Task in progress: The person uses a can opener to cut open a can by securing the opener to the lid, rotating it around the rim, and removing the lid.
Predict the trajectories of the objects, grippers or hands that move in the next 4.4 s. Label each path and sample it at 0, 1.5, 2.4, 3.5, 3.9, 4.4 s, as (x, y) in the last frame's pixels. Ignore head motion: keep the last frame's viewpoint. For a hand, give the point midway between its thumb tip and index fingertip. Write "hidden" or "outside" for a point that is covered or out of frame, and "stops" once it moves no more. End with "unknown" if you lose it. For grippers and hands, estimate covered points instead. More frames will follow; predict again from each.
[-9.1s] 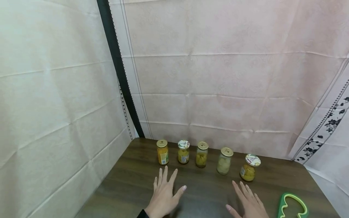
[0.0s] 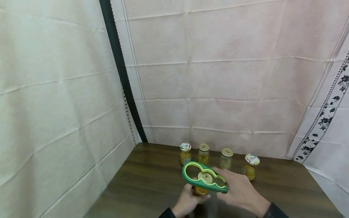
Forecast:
tall glass jar of orange-yellow food: (201, 191) (202, 194) (204, 196) (203, 195) (203, 196) (203, 204)
gold lid with white underside: (206, 178) (206, 180) (208, 182) (206, 182) (207, 182) (207, 188)
green jar opener: (204, 177) (203, 180) (205, 181) (203, 180) (202, 181) (202, 188)
left hand: (207, 187) (207, 189) (209, 190) (211, 190) (209, 192) (213, 201)
right hand: (214, 181) (212, 183) (214, 182) (216, 184) (216, 186) (216, 190)

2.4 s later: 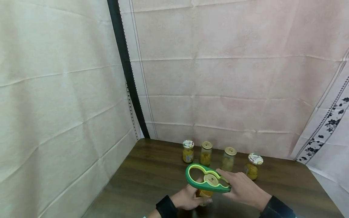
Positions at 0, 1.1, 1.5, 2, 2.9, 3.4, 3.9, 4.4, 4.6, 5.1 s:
tall glass jar of orange-yellow food: (206, 194) (205, 192) (205, 193) (205, 201) (203, 201) (199, 196) (196, 193) (179, 176) (176, 173) (172, 168)
gold lid with white underside: (211, 180) (209, 180) (210, 180) (210, 186) (208, 187) (212, 182) (215, 179) (220, 180) (221, 180) (223, 181)
green jar opener: (208, 179) (206, 178) (205, 178) (205, 186) (203, 187) (208, 181) (212, 178) (216, 180) (217, 180) (219, 181)
left hand: (211, 188) (213, 189) (211, 190) (215, 200) (213, 198) (209, 195) (203, 188) (185, 171) (180, 167) (174, 163)
right hand: (216, 181) (219, 182) (219, 185) (218, 188) (216, 185) (220, 185) (224, 183) (228, 185) stops

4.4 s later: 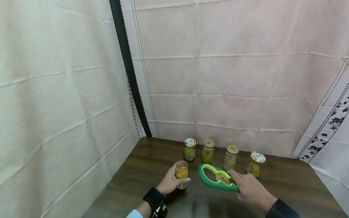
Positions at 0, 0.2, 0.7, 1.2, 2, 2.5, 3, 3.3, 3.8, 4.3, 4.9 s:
tall glass jar of orange-yellow food: (182, 174) (178, 171) (174, 166) (171, 154) (172, 148) stops
gold lid with white underside: (222, 179) (223, 178) (225, 179) (227, 181) (228, 182) (228, 181) (227, 181) (229, 182) (228, 185) (223, 183) (216, 187)
green jar opener: (219, 178) (220, 178) (221, 179) (223, 180) (224, 180) (225, 180) (223, 180) (224, 180) (225, 183) (219, 182) (210, 186)
left hand: (187, 169) (182, 165) (177, 161) (173, 151) (173, 148) (172, 150) (173, 161) (183, 171) (194, 184) (212, 184) (215, 180)
right hand: (231, 183) (231, 183) (233, 184) (234, 185) (235, 187) (235, 186) (235, 186) (236, 187) (236, 189) (230, 185) (221, 182)

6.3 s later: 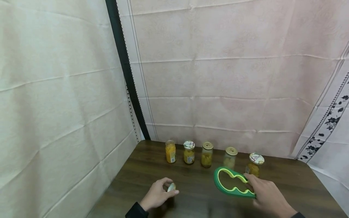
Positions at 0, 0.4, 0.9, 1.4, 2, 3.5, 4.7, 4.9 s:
gold lid with white underside: (171, 188) (165, 192) (165, 192) (166, 181) (167, 171) (164, 172) stops
green jar opener: (234, 183) (235, 185) (236, 185) (235, 186) (238, 182) (234, 174) (234, 171) (234, 170)
left hand: (174, 187) (167, 194) (167, 193) (166, 182) (167, 171) (169, 169) (190, 152) (190, 151)

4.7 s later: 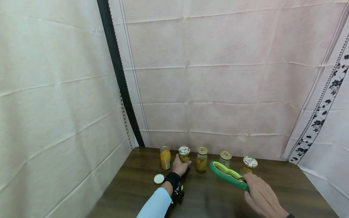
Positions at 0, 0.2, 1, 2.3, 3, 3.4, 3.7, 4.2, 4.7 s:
green jar opener: (229, 175) (229, 175) (215, 175) (204, 182) (201, 189) (203, 195) (205, 201) (205, 199) (221, 187)
short glass jar of yellow-green food: (184, 159) (184, 159) (191, 184) (204, 196) (203, 203) (204, 207) (205, 212) (205, 211) (196, 206)
white patterned lid: (184, 150) (184, 150) (191, 174) (208, 183) (207, 191) (209, 196) (211, 200) (211, 198) (225, 188)
left hand: (185, 157) (185, 157) (195, 181) (209, 192) (211, 197) (214, 204) (218, 208) (216, 208) (203, 206)
right hand: (245, 186) (245, 186) (233, 183) (222, 187) (218, 193) (215, 194) (216, 199) (217, 197) (233, 190)

